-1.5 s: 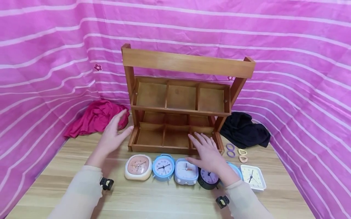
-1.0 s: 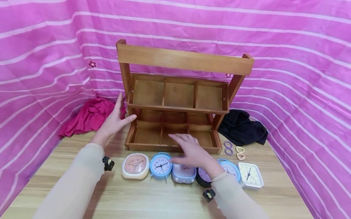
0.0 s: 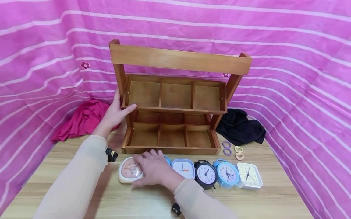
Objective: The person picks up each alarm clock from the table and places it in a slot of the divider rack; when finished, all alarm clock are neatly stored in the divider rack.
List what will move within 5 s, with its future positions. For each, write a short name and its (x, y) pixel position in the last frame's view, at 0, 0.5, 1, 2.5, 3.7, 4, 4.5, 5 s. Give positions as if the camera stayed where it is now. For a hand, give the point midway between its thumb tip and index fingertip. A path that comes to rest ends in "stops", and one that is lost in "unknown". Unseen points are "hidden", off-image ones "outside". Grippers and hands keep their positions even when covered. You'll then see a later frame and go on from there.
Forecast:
cream alarm clock with pink face: (132, 170) (131, 170) (130, 169) (143, 138) stops
small round blue alarm clock: (167, 162) (167, 162) (167, 162) (167, 162) (167, 162) (149, 165) (153, 167) (153, 167)
right hand: (128, 172) (128, 172) (128, 171) (141, 139) (144, 154) (150, 171) (153, 171) (153, 170)

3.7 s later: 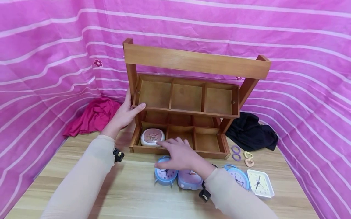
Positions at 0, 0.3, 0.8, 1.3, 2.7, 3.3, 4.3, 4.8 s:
small round blue alarm clock: (166, 172) (165, 171) (166, 172) (166, 171) (180, 138) stops
right hand: (153, 155) (158, 172) (161, 172) (161, 172) (177, 138) (176, 139) (177, 143) (184, 169)

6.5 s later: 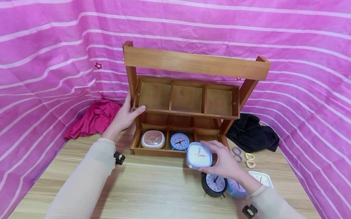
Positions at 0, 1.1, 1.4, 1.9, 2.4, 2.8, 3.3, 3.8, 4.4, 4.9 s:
pale blue square alarm clock: (199, 156) (208, 138) (206, 140) stops
round black alarm clock: (215, 182) (215, 182) (215, 182) (215, 182) (215, 182) (215, 182) (213, 185) (207, 175) (186, 122) (165, 98)
right hand: (198, 156) (207, 139) (206, 143) (206, 144) (207, 151) (203, 180) (205, 189) (202, 178) (178, 126) (155, 99)

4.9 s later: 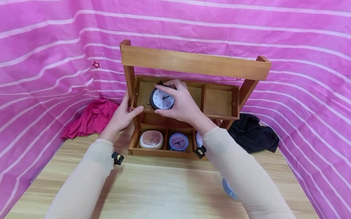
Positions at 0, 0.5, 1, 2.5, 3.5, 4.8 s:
round black alarm clock: (162, 99) (150, 94) (148, 96) (149, 97) stops
round blue alarm clock with handle: (229, 188) hidden hidden hidden hidden (230, 177)
right hand: (153, 99) (142, 96) (139, 99) (142, 104) (157, 120) (225, 179)

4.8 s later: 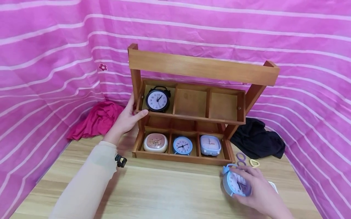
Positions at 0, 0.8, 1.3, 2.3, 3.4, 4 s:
round blue alarm clock with handle: (237, 182) (200, 107) (193, 103) (189, 103) stops
right hand: (230, 184) (193, 108) (185, 103) (183, 109) (188, 116) (228, 159)

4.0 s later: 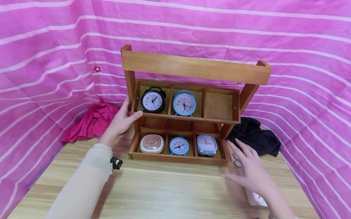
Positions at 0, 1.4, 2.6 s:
white square alarm clock: (258, 197) (246, 150) (218, 106)
right hand: (223, 158) (238, 152) (212, 106)

